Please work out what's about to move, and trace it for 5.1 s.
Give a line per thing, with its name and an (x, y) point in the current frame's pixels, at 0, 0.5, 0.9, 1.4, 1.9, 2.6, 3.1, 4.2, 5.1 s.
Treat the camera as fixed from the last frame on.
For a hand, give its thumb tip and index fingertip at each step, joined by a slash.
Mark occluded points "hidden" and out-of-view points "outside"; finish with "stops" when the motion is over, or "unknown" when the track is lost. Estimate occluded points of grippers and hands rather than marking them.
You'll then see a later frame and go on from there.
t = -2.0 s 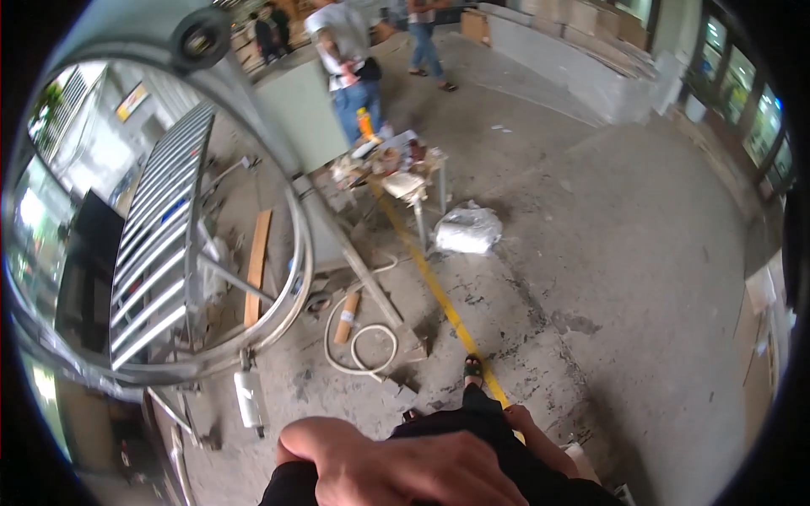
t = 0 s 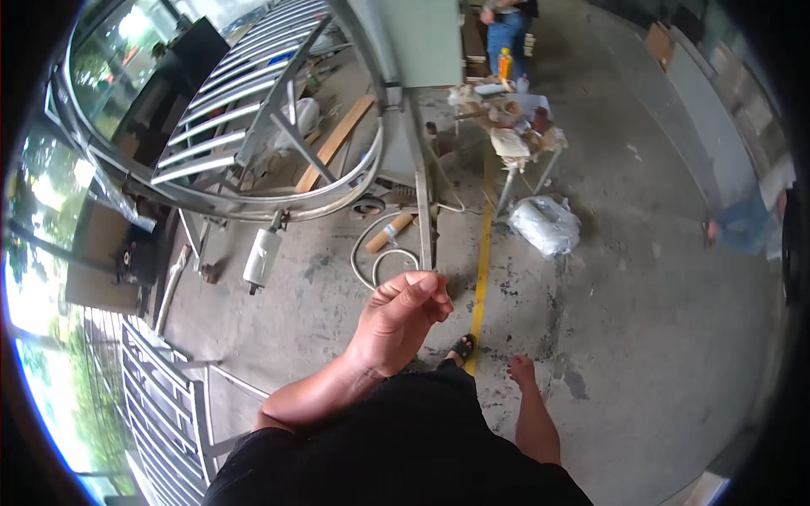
left hand: (420, 278)/(439, 283) (225, 332)/(233, 340) (206, 336)/(209, 340) (177, 354)/(190, 350) (108, 437)/(121, 450) (95, 418)/(102, 437) (120, 413)/(131, 418) (195, 277)/(194, 275) (201, 146)/(203, 149)
right hand: (509, 358)/(506, 362) (437, 363)/(439, 362) (418, 361)/(422, 360) (397, 355)/(402, 354) (430, 384)/(436, 382) (422, 377)/(428, 375) (422, 379)/(428, 378) (331, 291)/(337, 289) (232, 133)/(242, 112)

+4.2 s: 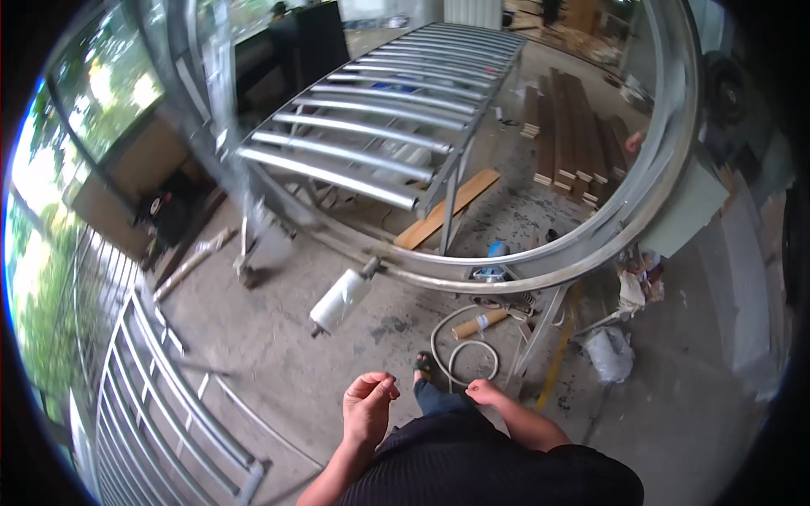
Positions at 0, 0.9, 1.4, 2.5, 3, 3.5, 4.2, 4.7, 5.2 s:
left hand: (389, 382)/(387, 378) (376, 157)/(374, 163) (373, 154)/(368, 162) (377, 153)/(371, 158) (377, 153)/(371, 158) (377, 152)/(371, 157) (376, 153)/(372, 158) (375, 153)/(371, 158) (376, 124)/(374, 128)
right hand: (464, 391)/(467, 389) (420, 166)/(443, 148) (411, 176)/(422, 160) (413, 177)/(423, 163) (412, 177)/(422, 162) (411, 177)/(422, 163) (411, 177)/(422, 162) (417, 172)/(427, 159) (546, 154)/(558, 156)

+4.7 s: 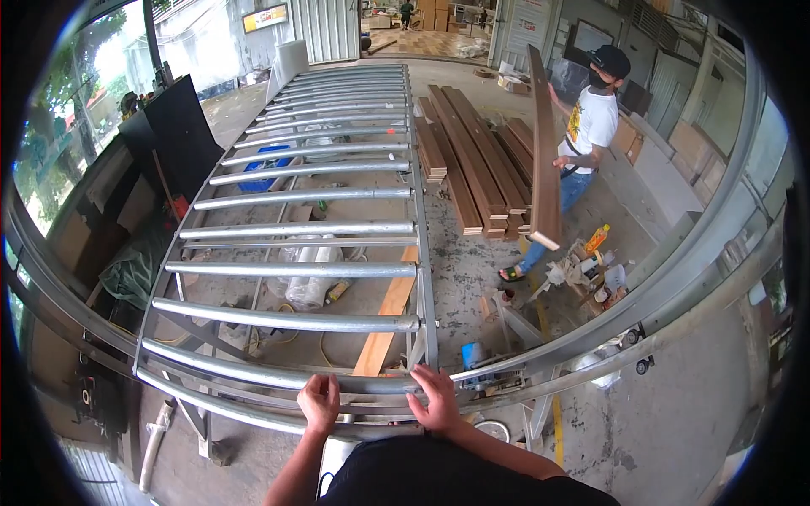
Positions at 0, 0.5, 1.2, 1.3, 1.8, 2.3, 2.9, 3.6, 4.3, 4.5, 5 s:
long brown wooden plank: (545, 145) (545, 145) (406, 223) (389, 223) (328, 246) (331, 241) (321, 242) (326, 239) (332, 283) stops
left hand: (332, 377)/(330, 386) (325, 364)/(324, 369) (397, 379)/(366, 335) (392, 389)/(361, 346) (378, 414)/(343, 378) (372, 405)/(337, 375) (359, 394)/(328, 367) (374, 394)/(347, 363) (320, 364)/(318, 366) stops
right hand: (412, 396)/(416, 373) (569, 311)/(577, 300) (426, 313)/(447, 285) (410, 324)/(432, 292) (374, 359)/(377, 328) (367, 338)/(369, 313) (353, 329)/(352, 307) (368, 347)/(365, 325) (400, 381)/(407, 368) (381, 367)/(376, 365) (359, 353)/(353, 365)

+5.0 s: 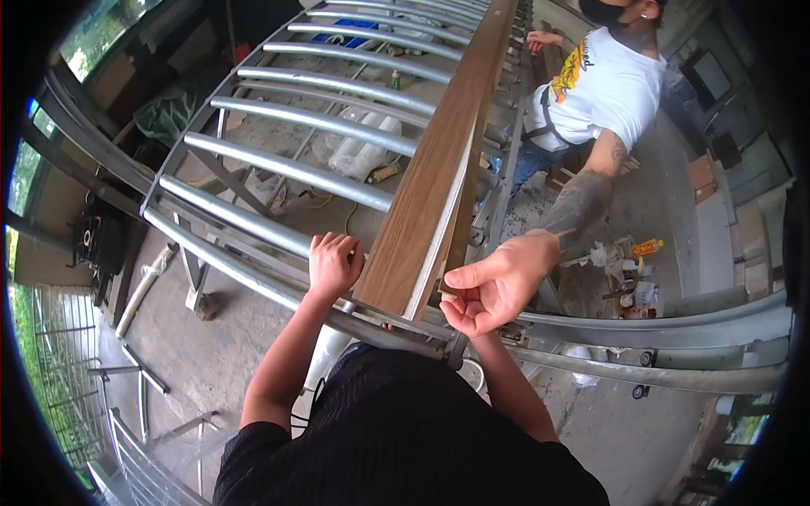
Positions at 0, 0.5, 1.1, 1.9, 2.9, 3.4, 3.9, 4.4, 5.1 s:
long brown wooden plank: (444, 149) (444, 149) (524, 143) (538, 263) (538, 263) hidden hidden hidden hidden
left hand: (359, 247)/(355, 251) (359, 248)/(357, 250) (409, 271)/(408, 252) (499, 502)/(506, 492) (595, 478)/(589, 473) (647, 428)/(644, 424) (667, 374)/(659, 373) (674, 304)/(669, 301) (679, 219)/(674, 220)
right hand: (441, 256)/(432, 269) (429, 292)/(426, 294) (495, 326)/(503, 316) (498, 502)/(502, 497) outside (635, 453)/(634, 455) (672, 391)/(670, 393) (674, 345)/(674, 341) (696, 225)/(694, 225)

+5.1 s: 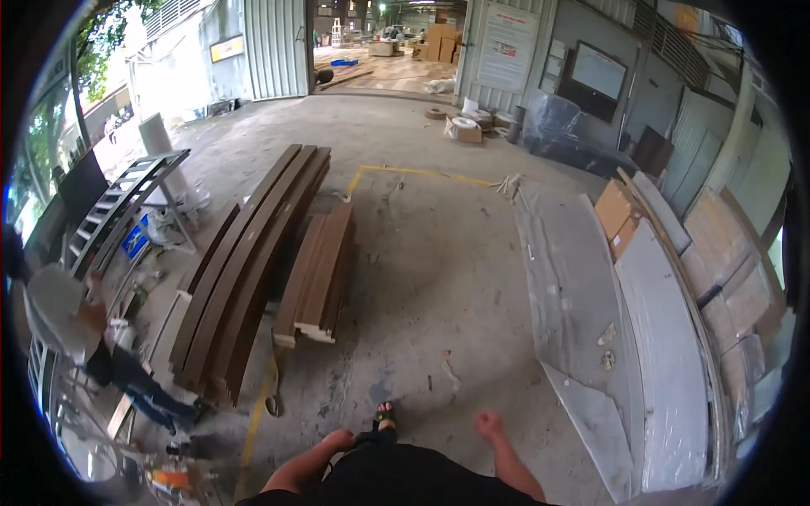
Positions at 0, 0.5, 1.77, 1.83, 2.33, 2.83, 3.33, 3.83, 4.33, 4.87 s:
left hand: (355, 439)/(352, 438) (366, 328)/(361, 330) (376, 185)/(371, 190) (378, 186)/(373, 191) (384, 148)/(380, 153) (375, 133)/(373, 136) (360, 119)/(357, 123) (360, 113)/(358, 116) (371, 97)/(370, 101) (368, 92)/(366, 95)
right hand: (475, 417)/(475, 417) (474, 348)/(476, 355) (435, 184)/(437, 187) (430, 175)/(431, 177) (428, 153)/(430, 156) (418, 147)/(420, 149) (397, 124)/(398, 127) (391, 106)/(392, 108) (397, 108)/(399, 109) (395, 92)/(396, 94)

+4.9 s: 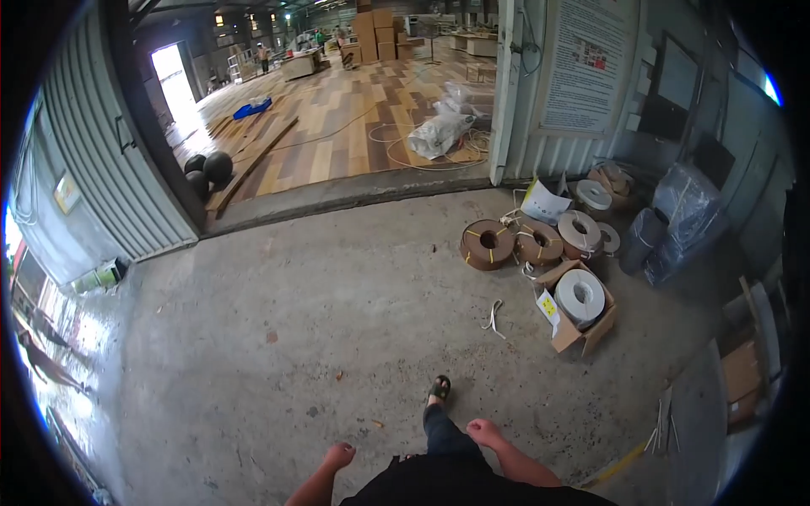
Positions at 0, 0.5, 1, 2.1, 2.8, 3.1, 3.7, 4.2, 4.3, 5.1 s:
orange air blow gun with hose: hidden hidden hidden (463, 141) (463, 141) (463, 141) (466, 146) (440, 106) (427, 94) (391, 61)
left hand: (356, 449)/(352, 449) (366, 372)/(362, 377) (392, 232)/(388, 238) (411, 140)/(408, 146) (414, 133)/(411, 138) (445, 130)/(443, 133) (457, 130)/(457, 134) (447, 106)/(441, 107) (444, 97)/(440, 99) (410, 70)/(411, 70)
right hand: (467, 428)/(470, 427) (473, 333)/(475, 337) (454, 252)/(457, 255) (468, 127)/(470, 130) (466, 125)/(468, 127) (461, 142)/(464, 145) (460, 149)/(462, 150) (442, 106)/(441, 110) (433, 93)/(430, 96) (413, 126)/(413, 127)

